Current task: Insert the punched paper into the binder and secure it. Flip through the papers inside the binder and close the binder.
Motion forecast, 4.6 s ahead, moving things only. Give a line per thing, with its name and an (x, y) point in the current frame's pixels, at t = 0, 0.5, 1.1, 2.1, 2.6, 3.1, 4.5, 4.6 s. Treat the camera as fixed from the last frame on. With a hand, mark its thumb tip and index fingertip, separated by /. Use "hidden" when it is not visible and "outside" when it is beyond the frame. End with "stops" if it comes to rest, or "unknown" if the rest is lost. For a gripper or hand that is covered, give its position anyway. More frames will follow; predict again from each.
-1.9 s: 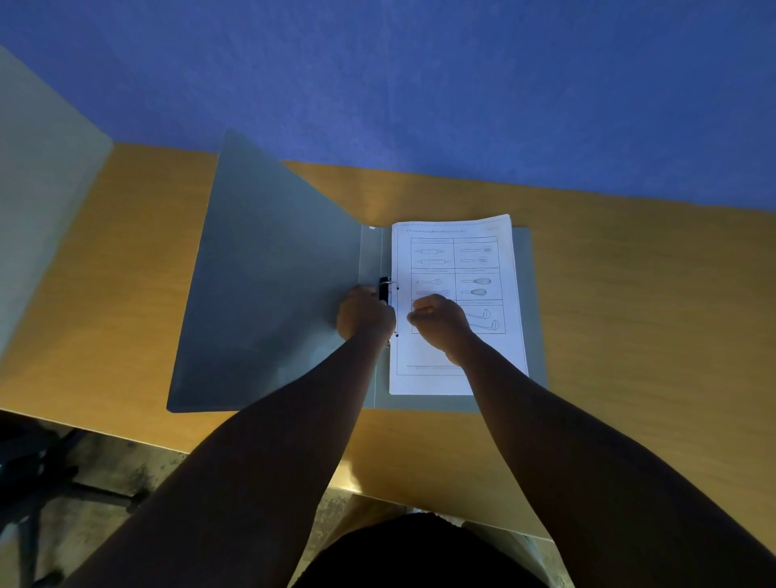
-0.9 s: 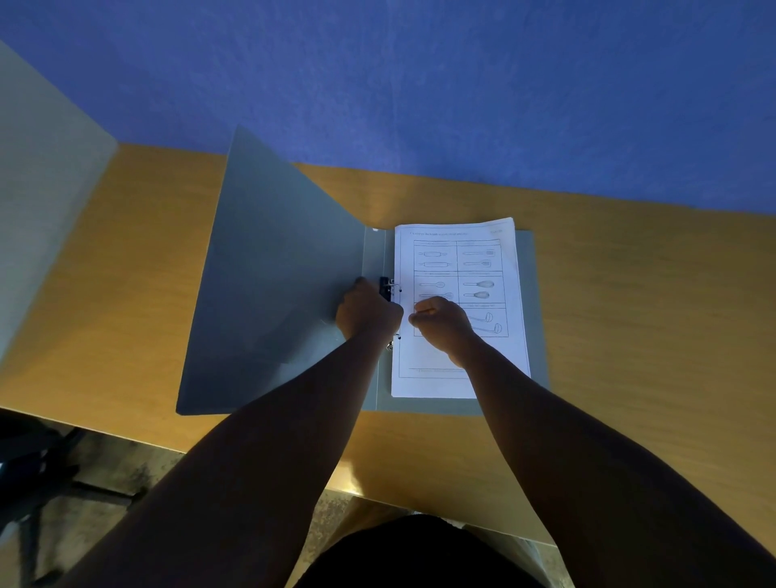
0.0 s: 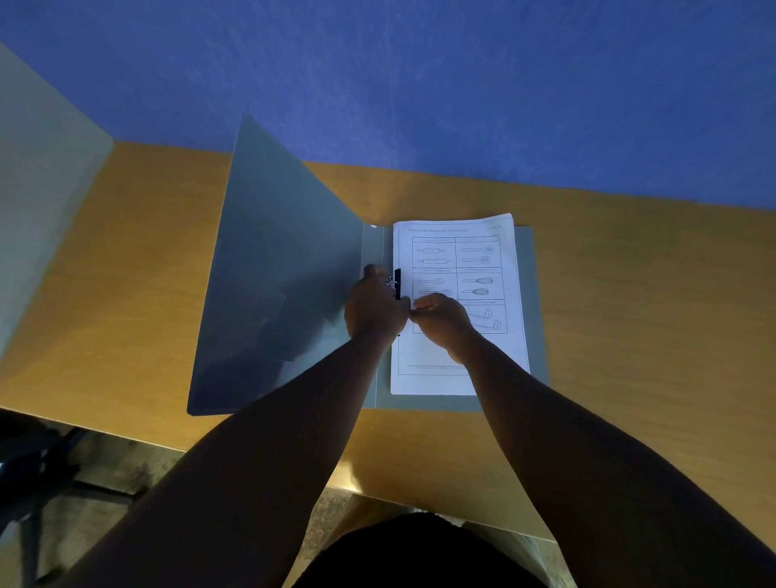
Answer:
left hand: (409, 297)/(386, 272) (401, 299)/(384, 278) (378, 283)/(389, 299) (379, 286)/(388, 291) (381, 286)/(386, 295) (378, 286)/(391, 291) (441, 291)/(436, 279) (444, 289)/(435, 278)
right hand: (413, 310)/(413, 319) (416, 315)/(416, 306) (387, 304)/(410, 271) (395, 309)/(400, 275) (394, 314)/(401, 278) (438, 305)/(455, 281) (501, 312)/(532, 302) (499, 307)/(533, 303)

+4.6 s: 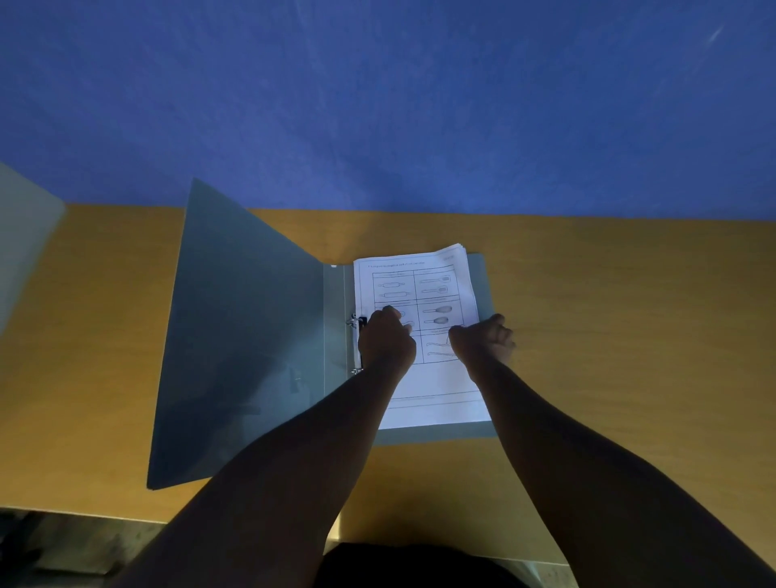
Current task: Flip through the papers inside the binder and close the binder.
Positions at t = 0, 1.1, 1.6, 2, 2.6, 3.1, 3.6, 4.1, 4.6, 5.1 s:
left hand: (405, 321)/(396, 311) (441, 306)/(423, 320) (469, 309)/(445, 325) (435, 319)/(437, 338) (388, 313)/(379, 306) (441, 302)/(433, 311) (451, 313)/(431, 310) (390, 300)/(392, 303) (352, 298)/(344, 296) (416, 309)/(416, 308)
right hand: (460, 333)/(491, 325) (467, 293)/(461, 313) (481, 296)/(451, 318) (483, 302)/(465, 314) (477, 320)/(474, 316) (470, 322)/(451, 333) (469, 314)/(444, 325) (471, 326)/(474, 319) (475, 329)/(476, 324) (467, 312)/(446, 326)

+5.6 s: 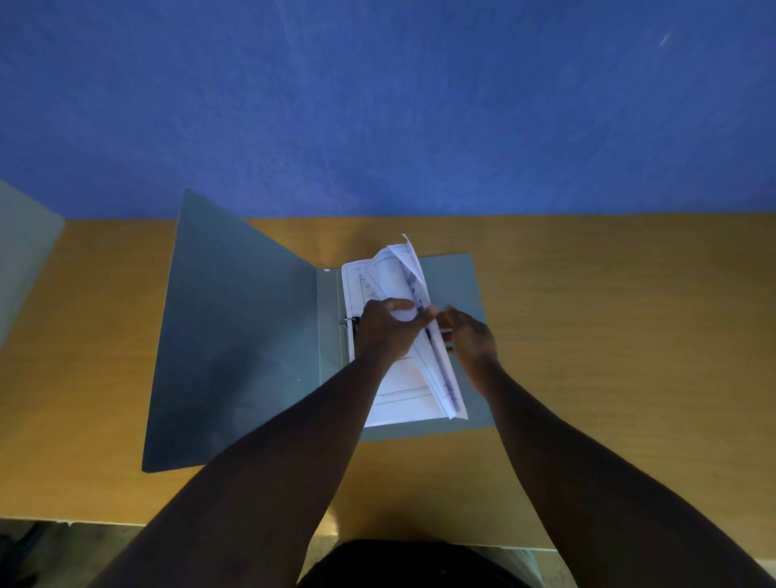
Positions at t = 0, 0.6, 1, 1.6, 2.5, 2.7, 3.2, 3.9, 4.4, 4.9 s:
stack of punched printed papers: (401, 338) (404, 339) (402, 337) (396, 335) (372, 332) (372, 332) (392, 334) (415, 337) (416, 343) (432, 347)
left hand: (437, 302)/(413, 302) (414, 310)/(404, 308) (335, 299)/(335, 305) (328, 300)/(331, 301) (339, 298)/(344, 307) (341, 291)/(348, 305) (365, 284)/(366, 286) (354, 227)/(353, 226) (278, 201)/(255, 179) (256, 187)/(199, 154)
right hand: (448, 306)/(429, 320) (452, 308)/(442, 313) (465, 318)/(462, 325) (453, 322)/(453, 334) (366, 317)/(369, 326) (374, 319)/(372, 328) (423, 283)/(423, 300) (470, 326)/(468, 323) (466, 339)/(469, 329) (463, 337)/(471, 322)

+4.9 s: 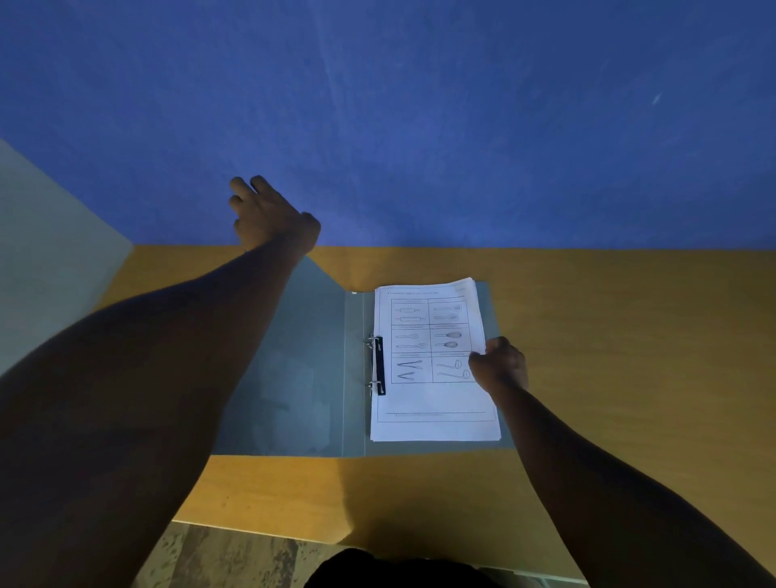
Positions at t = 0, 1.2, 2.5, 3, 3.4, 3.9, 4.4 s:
grey ring binder: (348, 361) (430, 364) (435, 363) (434, 363) (426, 359) stops
left hand: (300, 217)/(257, 191) (426, 225)/(404, 212) (431, 352)/(374, 313) (422, 350)/(358, 337) (419, 347)/(358, 328) (416, 348)/(358, 329) (426, 340)/(370, 305)
right hand: (479, 358)/(487, 345) (498, 360)/(493, 366) (513, 385)/(514, 371) (510, 384)/(514, 371) (505, 388)/(504, 377) (500, 388)/(506, 379) (510, 371)/(513, 371)

